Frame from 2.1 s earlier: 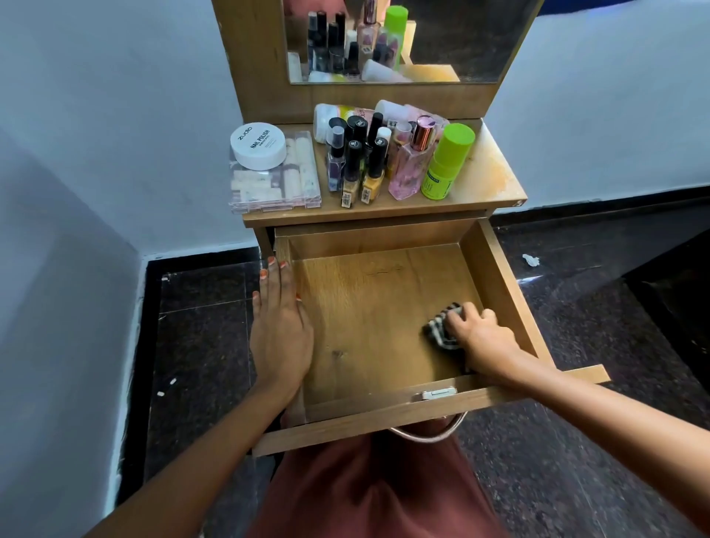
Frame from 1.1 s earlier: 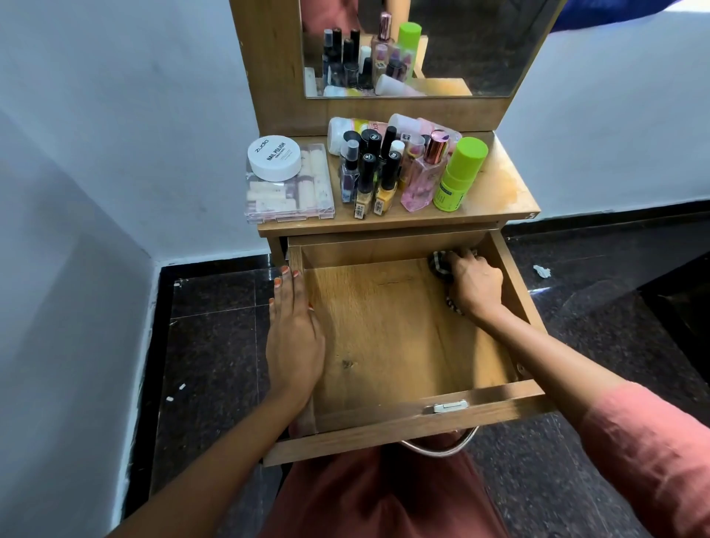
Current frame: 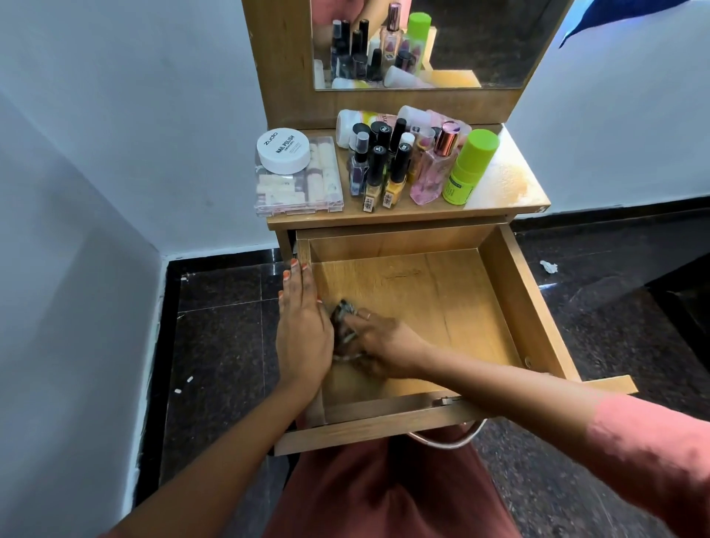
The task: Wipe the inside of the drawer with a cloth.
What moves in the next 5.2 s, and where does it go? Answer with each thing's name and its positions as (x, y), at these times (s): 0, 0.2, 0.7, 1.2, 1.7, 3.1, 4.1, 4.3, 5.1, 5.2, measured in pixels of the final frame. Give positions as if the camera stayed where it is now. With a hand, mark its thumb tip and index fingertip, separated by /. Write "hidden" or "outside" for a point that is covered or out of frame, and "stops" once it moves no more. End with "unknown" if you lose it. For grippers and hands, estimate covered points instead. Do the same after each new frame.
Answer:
checkered cloth: (344, 328) (342, 376) (342, 309) (322, 289) (333, 353) (349, 382) (346, 392) (343, 389) (451, 375) (442, 378)
left hand: (315, 296)/(302, 259) (315, 296)/(302, 260) (312, 295)/(300, 262) (304, 303)/(295, 268) (305, 304)/(296, 271) (305, 304)/(296, 271) (304, 304)/(295, 271) (304, 306)/(294, 273) (308, 304)/(296, 271) (314, 303)/(299, 269)
right hand: (353, 352)/(345, 347) (371, 380)/(340, 393) (357, 332)/(338, 304) (320, 276)/(307, 261) (327, 349)/(308, 322) (346, 369)/(343, 370) (378, 379)/(341, 389) (361, 380)/(329, 378) (452, 381)/(465, 396) (442, 382)/(453, 394)

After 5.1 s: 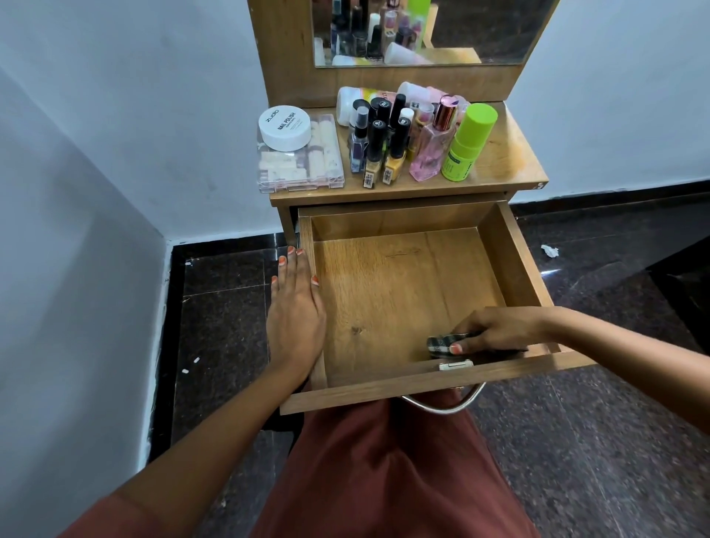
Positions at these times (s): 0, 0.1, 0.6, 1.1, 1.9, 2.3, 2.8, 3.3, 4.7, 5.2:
checkered cloth: (447, 345) (438, 348) (437, 344) (468, 341) (523, 342) (524, 338) (526, 288) (481, 222) (488, 235) (502, 342)
right hand: (448, 350)/(460, 364) (438, 352)/(449, 363) (439, 348)/(438, 351) (473, 342)/(460, 341) (498, 328)/(490, 321) (492, 327)/(481, 319) (509, 318)/(511, 312) (482, 233)/(476, 234) (483, 247)/(480, 245) (494, 334)/(504, 330)

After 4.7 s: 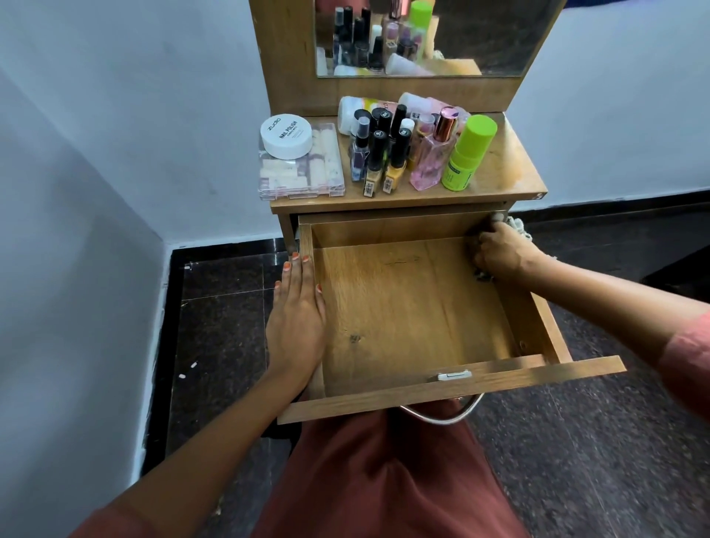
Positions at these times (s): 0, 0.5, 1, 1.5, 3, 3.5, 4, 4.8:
checkered cloth: (488, 244) (502, 352) (472, 254) (389, 244) (454, 238) (461, 236) (313, 232) (504, 248)
right hand: (483, 256)/(480, 254) (494, 343)/(503, 339) (485, 234)/(474, 235) (401, 241)/(418, 223) (478, 235)/(487, 229) (476, 221)/(481, 209) (326, 241)/(311, 213) (476, 223)/(470, 216)

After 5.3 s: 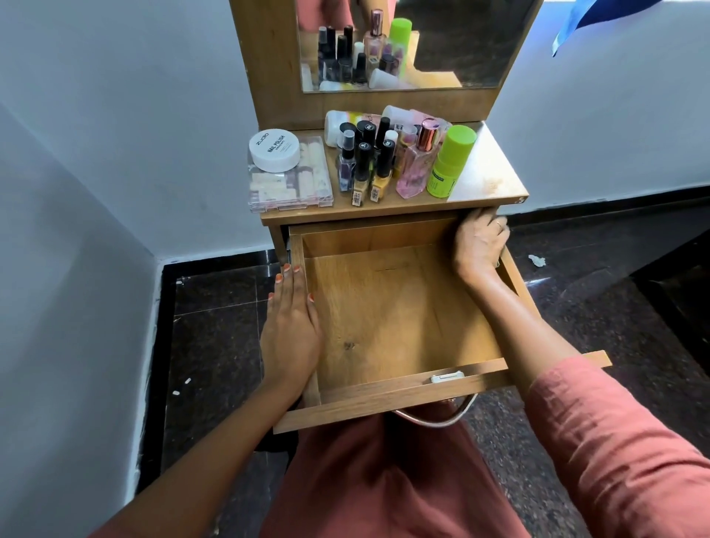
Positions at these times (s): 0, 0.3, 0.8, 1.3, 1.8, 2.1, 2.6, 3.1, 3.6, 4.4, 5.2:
checkered cloth: (488, 271) (486, 283) (473, 290) (482, 347) (471, 338) (535, 348) (470, 358) (502, 352) (496, 351) (342, 382) (354, 382)
right hand: (476, 229)/(481, 222) (500, 280)/(515, 256) (498, 261)/(513, 245) (522, 335)/(536, 318) (481, 316)/(469, 296) (533, 332)/(502, 345) (479, 345)/(439, 361) (503, 338)/(484, 358) (500, 337)/(466, 349) (348, 376)/(319, 381) (367, 369)/(333, 386)

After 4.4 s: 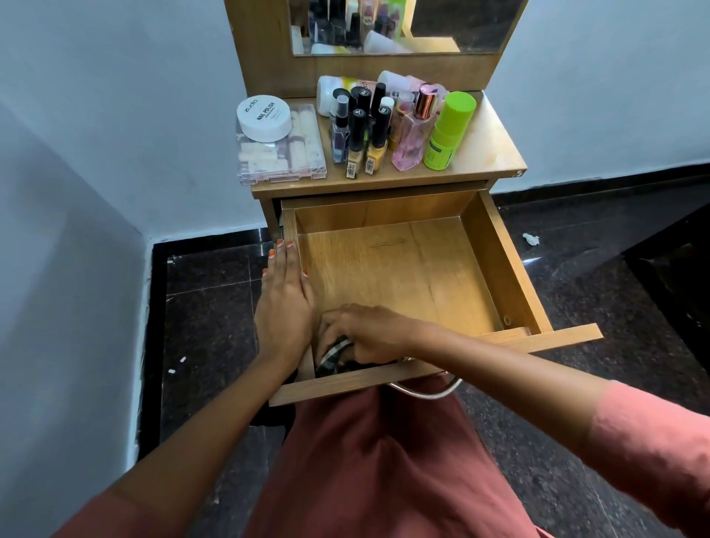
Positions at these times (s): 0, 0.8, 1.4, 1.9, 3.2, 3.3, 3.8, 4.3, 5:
checkered cloth: (336, 356) (348, 358) (305, 358) (297, 260) (287, 249) (290, 258) (308, 266) (321, 292) (373, 247)
left hand: (300, 273)/(289, 243) (303, 272)/(287, 239) (266, 322)/(243, 281) (275, 321)/(255, 281) (289, 320)/(274, 278) (296, 312)/(276, 271) (295, 304)/(282, 263) (295, 301)/(282, 264) (356, 218)/(365, 215)
right hand: (342, 351)/(313, 356) (362, 343)/(327, 360) (325, 349)/(294, 365) (307, 255)/(282, 248) (291, 239)/(276, 231) (295, 251)/(277, 243) (306, 248)/(284, 228) (318, 275)/(293, 257) (382, 233)/(403, 195)

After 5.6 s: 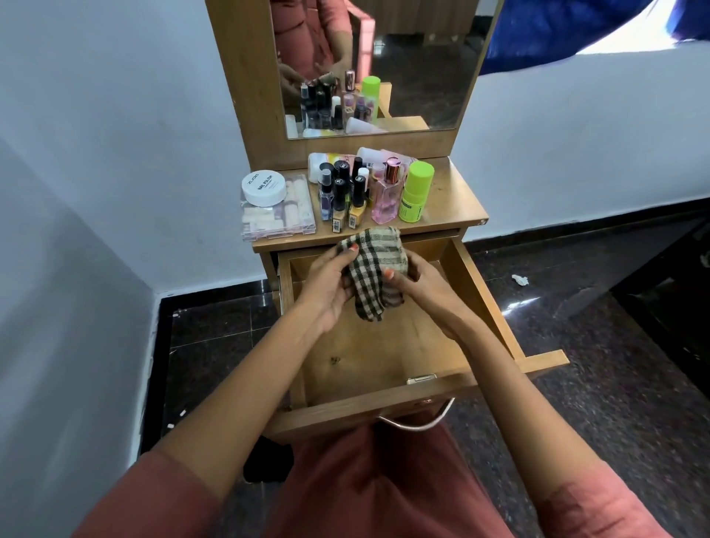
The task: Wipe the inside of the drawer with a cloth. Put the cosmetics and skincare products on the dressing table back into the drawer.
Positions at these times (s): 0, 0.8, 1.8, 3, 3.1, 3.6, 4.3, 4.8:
checkered cloth: (375, 270) (472, 201) (453, 183) (456, 192) stops
clear plastic box with round white jar: (277, 206) (277, 206) (277, 206) (277, 206) (269, 207) (272, 208) (283, 272) (352, 304)
left hand: (357, 252)/(364, 244) (464, 228)/(475, 213) (472, 224)/(439, 192) (234, 187)/(226, 199) (244, 175)/(244, 193) (257, 185)/(250, 196) (257, 247)/(252, 257) (329, 282)/(326, 286)
right hand: (379, 270)/(385, 250) (480, 200)/(494, 190) (446, 183)/(467, 180) (273, 202)/(287, 185) (274, 191)/(295, 180) (269, 180)/(296, 184) (270, 243)/(307, 232) (345, 283)/(358, 286)

